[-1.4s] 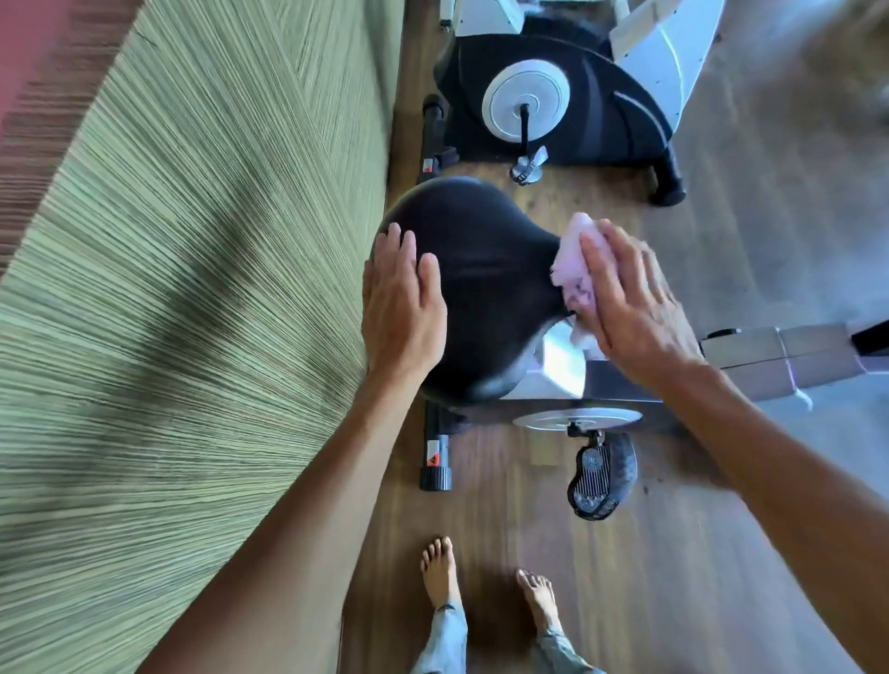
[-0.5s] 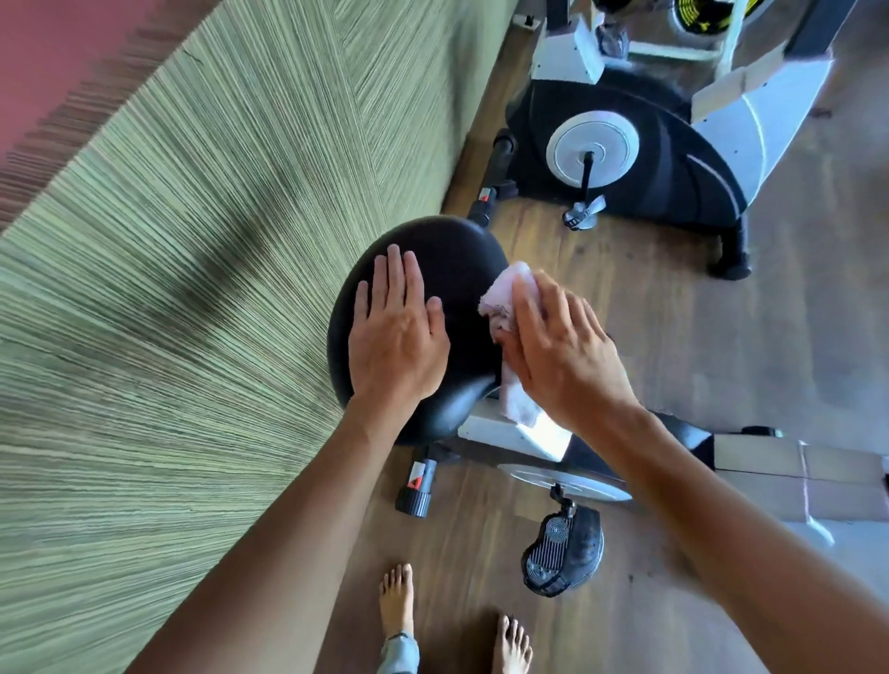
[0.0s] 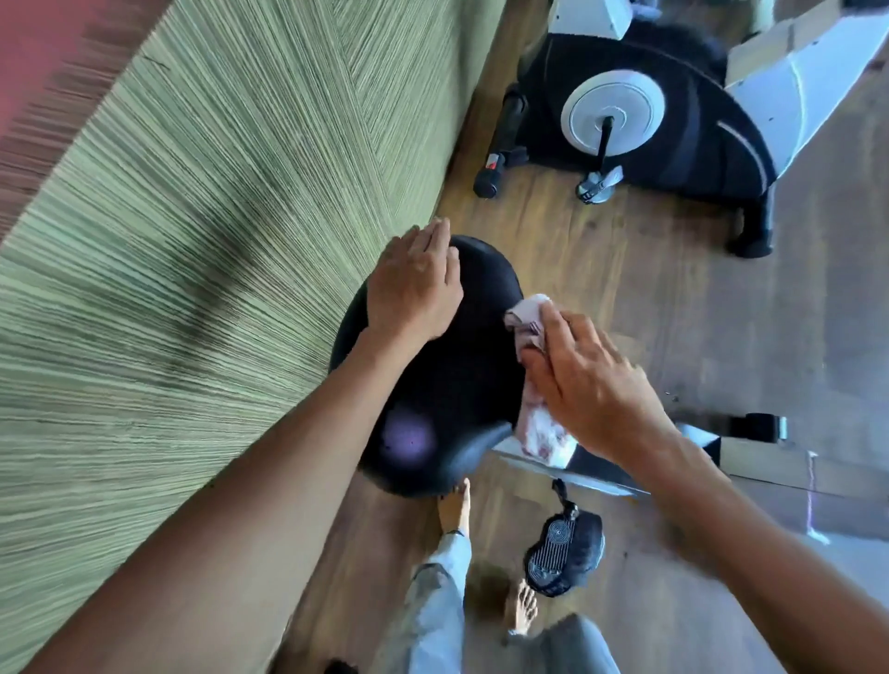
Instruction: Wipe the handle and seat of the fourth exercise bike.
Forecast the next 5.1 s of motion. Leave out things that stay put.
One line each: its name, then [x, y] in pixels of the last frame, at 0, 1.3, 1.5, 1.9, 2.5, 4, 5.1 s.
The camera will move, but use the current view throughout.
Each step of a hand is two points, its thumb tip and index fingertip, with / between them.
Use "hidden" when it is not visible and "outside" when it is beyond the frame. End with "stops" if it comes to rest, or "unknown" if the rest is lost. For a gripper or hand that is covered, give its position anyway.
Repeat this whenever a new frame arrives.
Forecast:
pale pink rag: [535, 364] [484, 299] [472, 291] [439, 287] [367, 441] [439, 503] [369, 472]
left hand: [446, 247]/[434, 227] [431, 205]/[407, 192] [421, 206]/[394, 197] [335, 250]/[336, 242] [235, 314]/[277, 317] [285, 419]/[367, 403] [311, 398]/[328, 413]
right hand: [530, 354]/[549, 308] [463, 256]/[461, 228] [439, 234]/[436, 227] [390, 234]/[397, 240] [312, 420]/[318, 414] [431, 499]/[415, 487] unknown

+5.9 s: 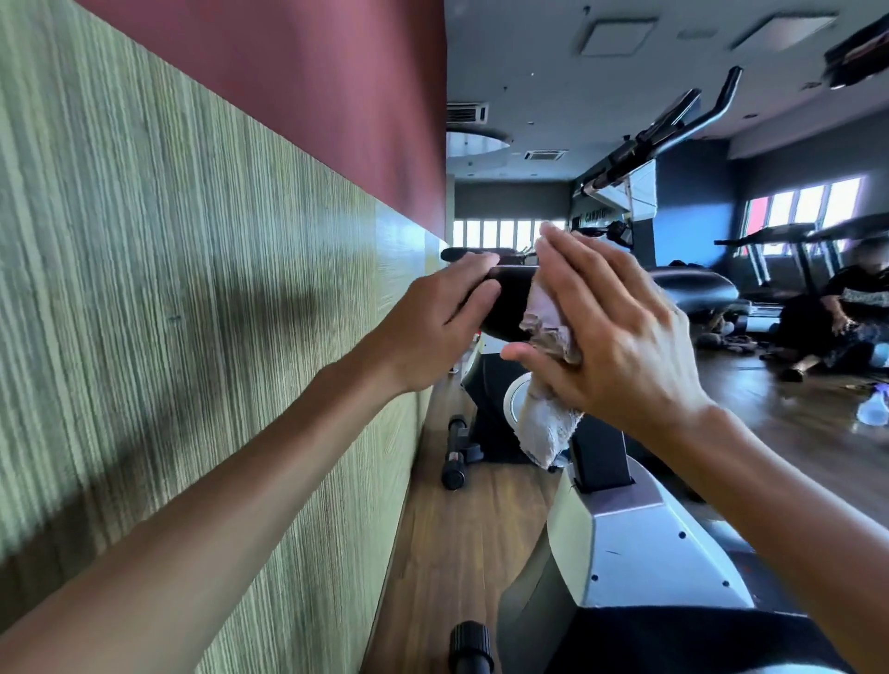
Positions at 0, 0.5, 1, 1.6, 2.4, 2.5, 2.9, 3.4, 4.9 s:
pale pink rag: [547, 347] [599, 342] [629, 325] [638, 332] [677, 320] [706, 333] [664, 345] [643, 341] [492, 303]
left hand: [492, 279]/[510, 273] [508, 276]/[518, 265] [562, 255]/[548, 294] [592, 255]/[571, 290] [626, 274]/[597, 278] [627, 266]/[596, 267] [621, 268]/[597, 281] [624, 264]/[603, 292] [454, 229]/[434, 262]
right hand: [505, 331]/[555, 237] [603, 284]/[599, 241] [648, 296]/[612, 242] [612, 330]/[637, 241] [677, 287]/[657, 247] [709, 265]/[678, 244] [657, 256]/[650, 264] [649, 250]/[642, 270] [456, 261]/[470, 284]

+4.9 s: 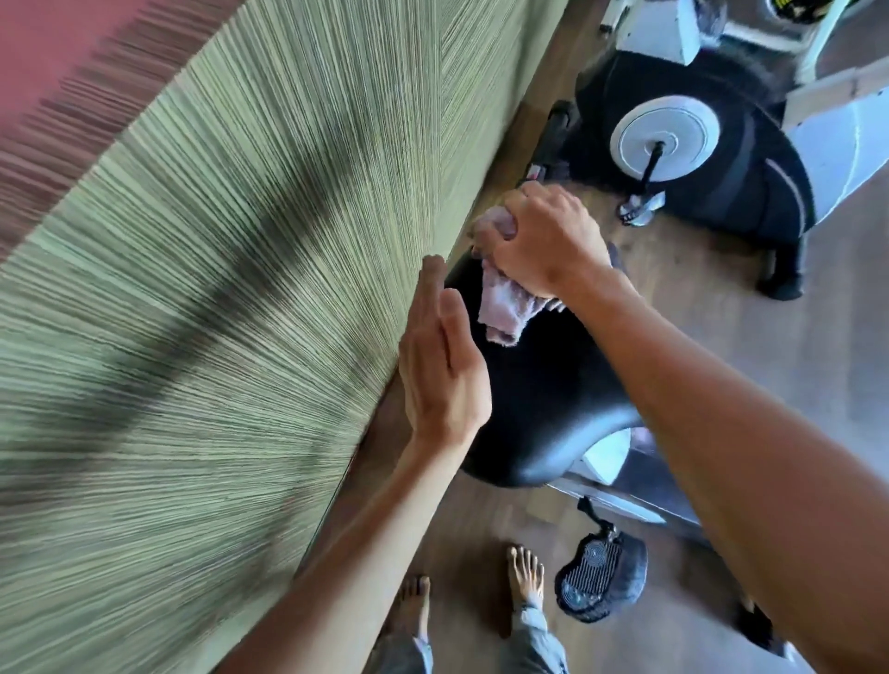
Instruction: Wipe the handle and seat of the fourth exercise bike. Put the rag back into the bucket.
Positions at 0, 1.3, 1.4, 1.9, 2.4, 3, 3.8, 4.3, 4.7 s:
pale pink rag: [506, 289] [467, 441] [498, 405] [480, 464] [533, 290] [584, 434] hidden hidden hidden
left hand: [442, 291]/[435, 261] [328, 318]/[395, 299] [341, 325]/[404, 308] [274, 361]/[340, 339] [444, 309]/[469, 331] [505, 310]/[453, 288] outside unknown
right hand: [481, 221]/[505, 222] [464, 436]/[467, 354] [493, 368]/[500, 299] [403, 471]/[431, 431] [522, 252]/[520, 203] [581, 415]/[572, 365] unknown

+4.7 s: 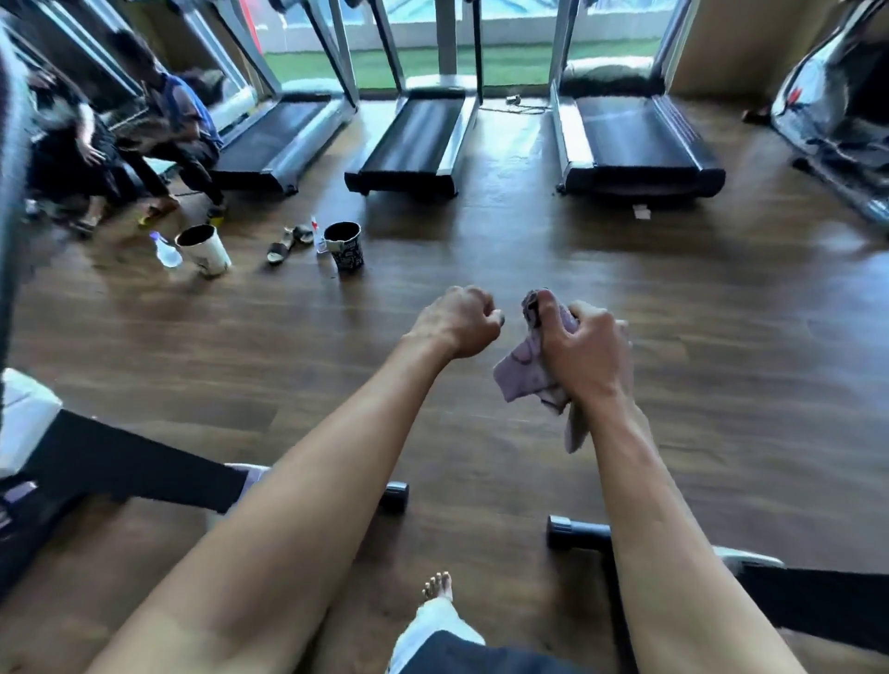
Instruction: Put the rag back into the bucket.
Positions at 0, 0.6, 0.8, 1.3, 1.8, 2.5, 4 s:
pale pink rag: [535, 361] [492, 239] [477, 197] [448, 113] [425, 78] [364, 64] [278, 94]
left hand: [499, 309]/[490, 319] [466, 206]/[464, 218] [455, 183]/[453, 193] [429, 116]/[428, 125] [411, 79]/[409, 87] [350, 71]/[351, 76] [287, 101]/[290, 96]
right hand: [550, 290]/[572, 343] [489, 186]/[508, 217] [471, 156]/[490, 181] [443, 80]/[451, 102] [419, 48]/[426, 66] [352, 49]/[357, 62] [275, 93]/[275, 91]

